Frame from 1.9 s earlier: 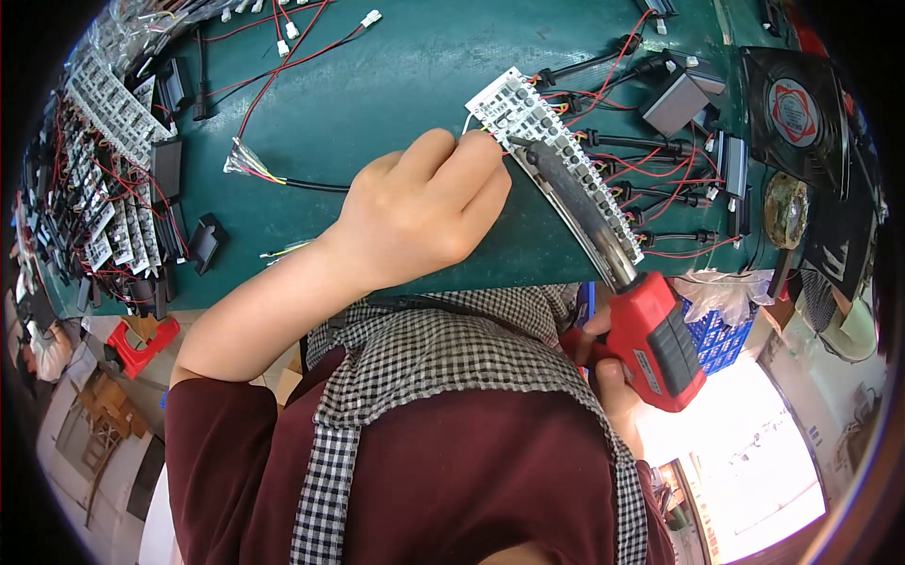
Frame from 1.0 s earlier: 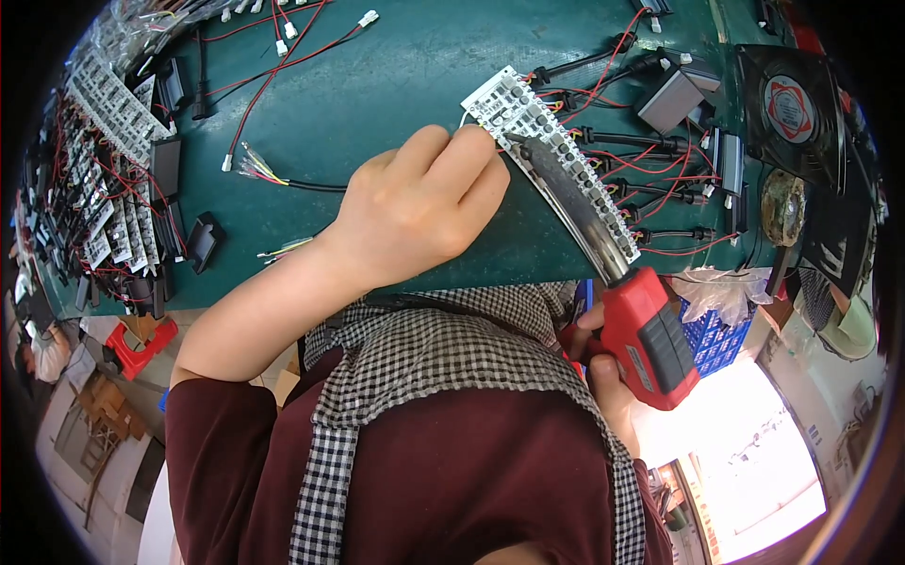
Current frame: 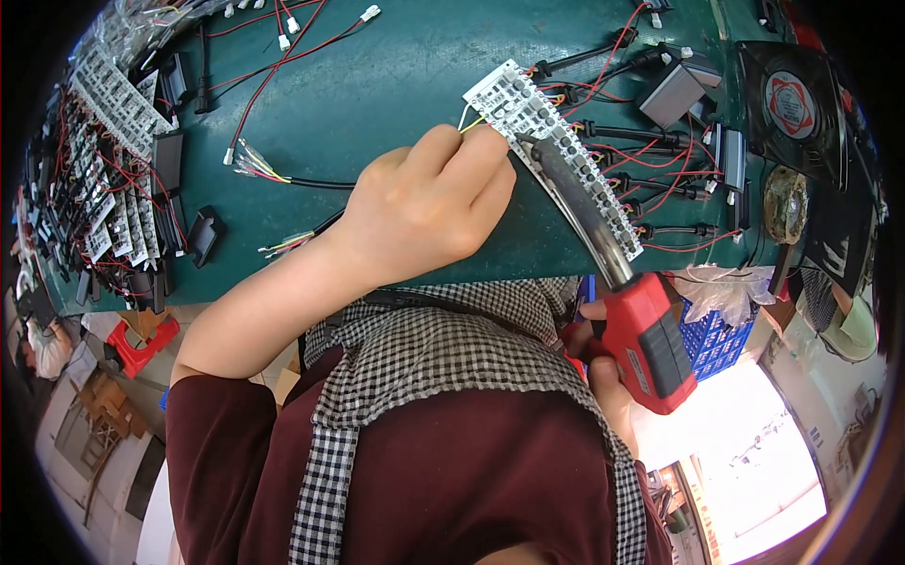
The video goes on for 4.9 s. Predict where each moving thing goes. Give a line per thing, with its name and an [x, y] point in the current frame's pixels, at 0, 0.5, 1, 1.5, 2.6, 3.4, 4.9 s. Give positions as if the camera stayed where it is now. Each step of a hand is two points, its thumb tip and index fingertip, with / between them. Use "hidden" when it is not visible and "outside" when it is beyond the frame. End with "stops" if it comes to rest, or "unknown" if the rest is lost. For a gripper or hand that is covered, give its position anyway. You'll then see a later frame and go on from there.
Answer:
red soldering gun: [633, 314] [625, 310] [651, 326] [649, 329] [624, 313] [635, 334] [678, 312]
black cable with coloured wires: [342, 185] [342, 186] [339, 184] [341, 216] hidden [351, 215] [370, 221]
left hand: [467, 167]/[488, 148] [465, 169]/[487, 148] [468, 167]/[470, 166] [473, 161]/[490, 148] unknown
right hand: [571, 362]/[575, 311] [569, 360]/[594, 302] [617, 371]/[606, 303] [603, 384]/[612, 304] [557, 359]/[586, 312] [558, 379]/[597, 312] [653, 369]/[638, 285]

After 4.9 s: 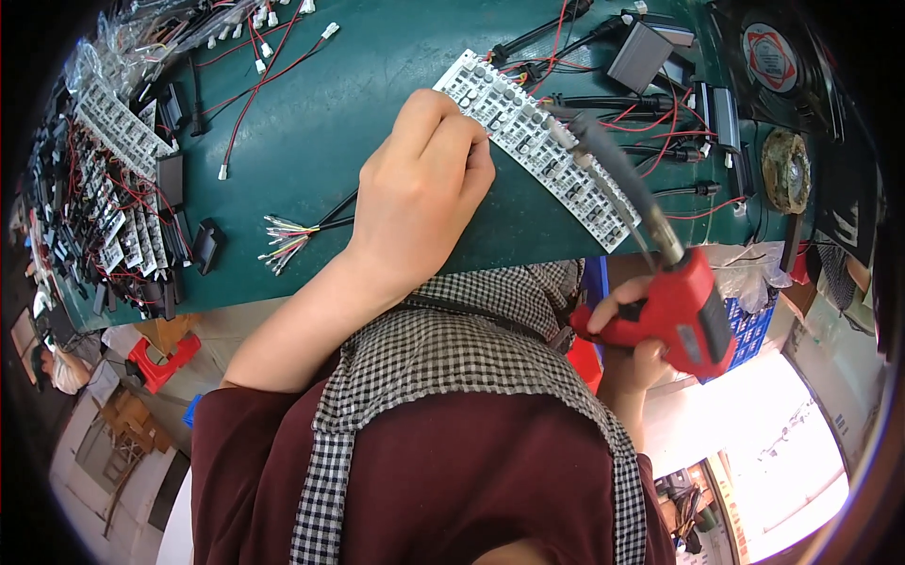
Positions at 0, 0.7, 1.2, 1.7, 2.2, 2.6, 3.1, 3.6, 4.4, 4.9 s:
red soldering gun: [676, 294] [632, 294] [633, 293] [675, 302] [680, 289] [676, 292] [681, 293] [682, 312] [640, 193] [641, 191]
black cable with coloured wires: hidden hidden hidden hidden hidden hidden hidden [306, 107] [443, 247] [421, 254]
open black rectangular housing: [206, 246] [206, 246] [206, 246] [206, 246] [206, 246] [206, 246] [206, 246] [206, 246] [242, 201] [239, 207]
left hand: [474, 146]/[473, 137] [476, 142]/[475, 136] [476, 144]/[475, 138] [486, 152]/[476, 147] [446, 128]/[435, 126] [213, 18]/[205, 17] [213, 153]/[196, 150] [335, 113]/[311, 101] [488, 267]/[481, 253] [481, 279]/[483, 262]
right hand: [650, 357]/[634, 269] [580, 349]/[587, 297] [584, 347]/[587, 305] [644, 336]/[640, 280] [653, 329]/[655, 271] [647, 333]/[651, 272] [651, 336]/[656, 272] [652, 358]/[649, 287] [522, 272]/[567, 207] [519, 262]/[562, 204]

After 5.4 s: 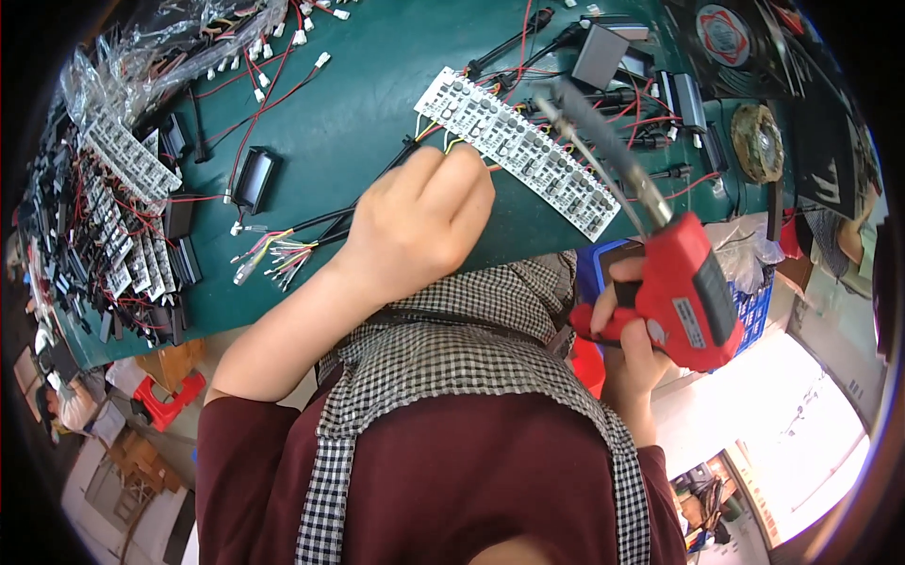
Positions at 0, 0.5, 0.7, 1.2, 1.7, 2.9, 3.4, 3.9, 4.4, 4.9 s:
red soldering gun: [676, 268] [640, 286] [639, 286] [644, 278] [648, 272] [642, 292] [644, 289] [638, 283] [658, 298] [688, 260]
white circuit board strip: [520, 147] [520, 147] [520, 147] [520, 147] [520, 147] [520, 147] [520, 147] [520, 147] [520, 147] [496, 127]
black cable with coloured wires: [385, 169] [385, 169] [385, 169] [385, 169] [385, 169] [385, 169] [385, 169] [385, 169] [385, 169] [340, 160]
black cable with coloured wires: [337, 236] [337, 236] [337, 236] [337, 236] [337, 236] [337, 236] [337, 236] [337, 236] [337, 236] [320, 203]
black cable with coloured wires: [337, 215] [346, 218] [346, 220] [348, 221] [349, 220] [356, 237] [357, 235] [358, 236] [360, 237] [318, 212]
left hand: [456, 190]/[473, 166] [456, 187]/[472, 161] [459, 189]/[472, 163] [459, 191]/[472, 161] [459, 191]/[472, 161] [467, 185]/[472, 178] [469, 184]/[470, 185] [469, 183]/[469, 189] [472, 186]/[474, 175] [438, 143]/[443, 124]
right hand: [628, 324]/[628, 252] [604, 344]/[599, 290] [601, 347]/[600, 296] [609, 340]/[600, 282] [621, 328]/[609, 275] [599, 355]/[600, 290] [601, 354]/[600, 287] [602, 341]/[597, 301] [635, 360]/[613, 293] [681, 310]/[656, 233]

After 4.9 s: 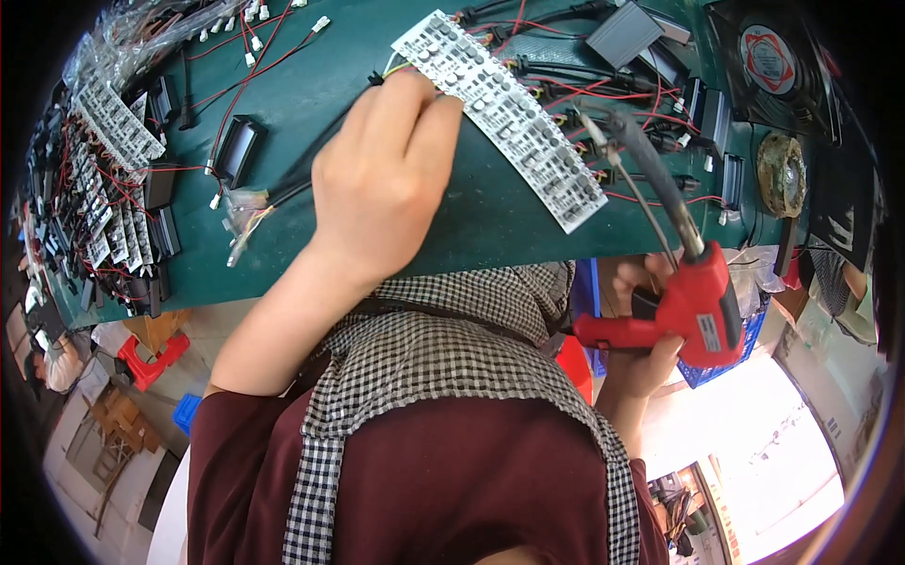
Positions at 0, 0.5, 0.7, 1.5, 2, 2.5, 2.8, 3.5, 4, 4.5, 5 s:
red soldering gun: [693, 288] [690, 267] [665, 312] [623, 301] [630, 303] [656, 322] [680, 251] [636, 303] [621, 299] [626, 297] [646, 295]
black cable with coloured wires: [300, 184] [317, 169] stops
black cable with coloured wires: [297, 194] [312, 214] [300, 211] [312, 209] stops
left hand: [438, 126]/[445, 106] [444, 152]/[450, 141] [432, 150]/[437, 142] [450, 157]/[445, 146] [444, 158]/[458, 129] [441, 158]/[454, 128] [439, 157]/[454, 131] [443, 157]/[462, 133] [445, 158]/[464, 133] [449, 164]/[444, 154] [446, 166]/[461, 133]
right hand: [678, 341]/[663, 251] [687, 326]/[654, 232] [648, 377]/[612, 285] [555, 361]/[594, 287] [567, 362]/[575, 305] [599, 388]/[601, 277] [677, 306]/[651, 207] [608, 366]/[583, 301] [563, 356]/[581, 298] [573, 355]/[578, 299] [611, 360]/[598, 282]

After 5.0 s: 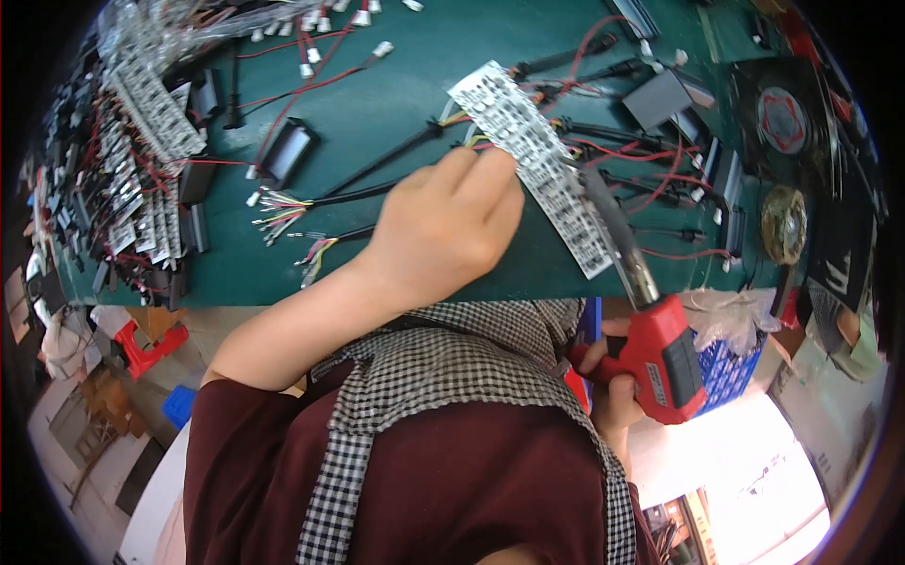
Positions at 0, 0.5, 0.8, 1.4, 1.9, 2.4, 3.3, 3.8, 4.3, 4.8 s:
red soldering gun: [653, 333] [661, 335] [666, 337] [674, 344] [697, 280] [686, 273] [678, 331] [646, 342] [634, 340] [636, 337]
black cable with coloured wires: hidden hidden hidden hidden [549, 304] [509, 303] [357, 211] [367, 213] stops
left hand: [489, 203]/[507, 175] [498, 207]/[504, 186] [298, 15]/outside unknown
right hand: [619, 389]/[610, 319] [633, 365]/[635, 312] [639, 370]/[639, 316] [642, 389]/[647, 320] [594, 322]/[647, 273] [592, 314]/[637, 269] [625, 385]/[634, 313] [613, 392]/[600, 338] [569, 384]/[603, 334] [574, 386]/[603, 328]

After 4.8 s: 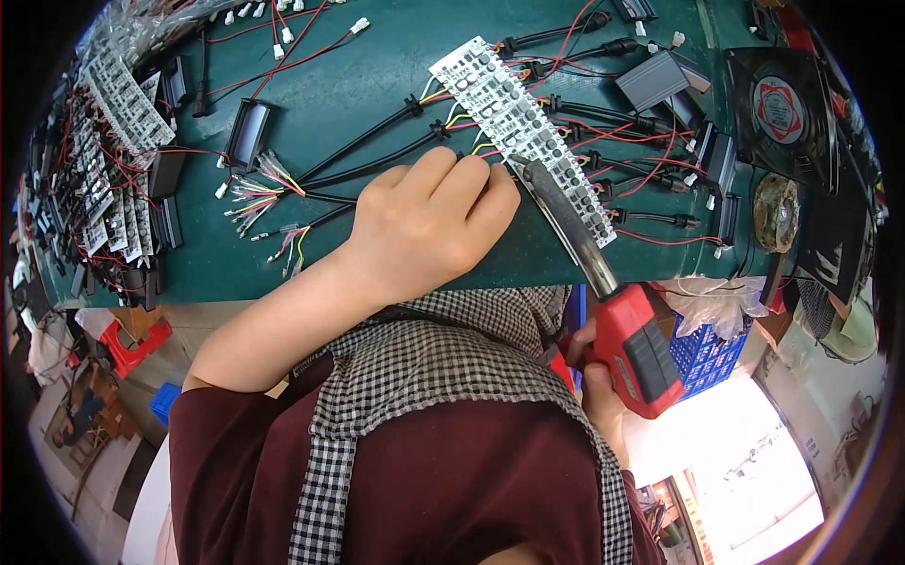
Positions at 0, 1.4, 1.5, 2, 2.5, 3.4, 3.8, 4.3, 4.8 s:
red soldering gun: [625, 322] [638, 339] [633, 337] [624, 331] [626, 338] [643, 352] [645, 349] [640, 349] [632, 344]
right hand: [562, 374]/[590, 313] [588, 387]/[589, 328] [577, 386]/[584, 332] [557, 380]/[588, 323] [558, 385]/[588, 330] [608, 401]/[591, 328] [614, 401]/[598, 329] [599, 397]/[590, 329] [575, 388]/[578, 343]

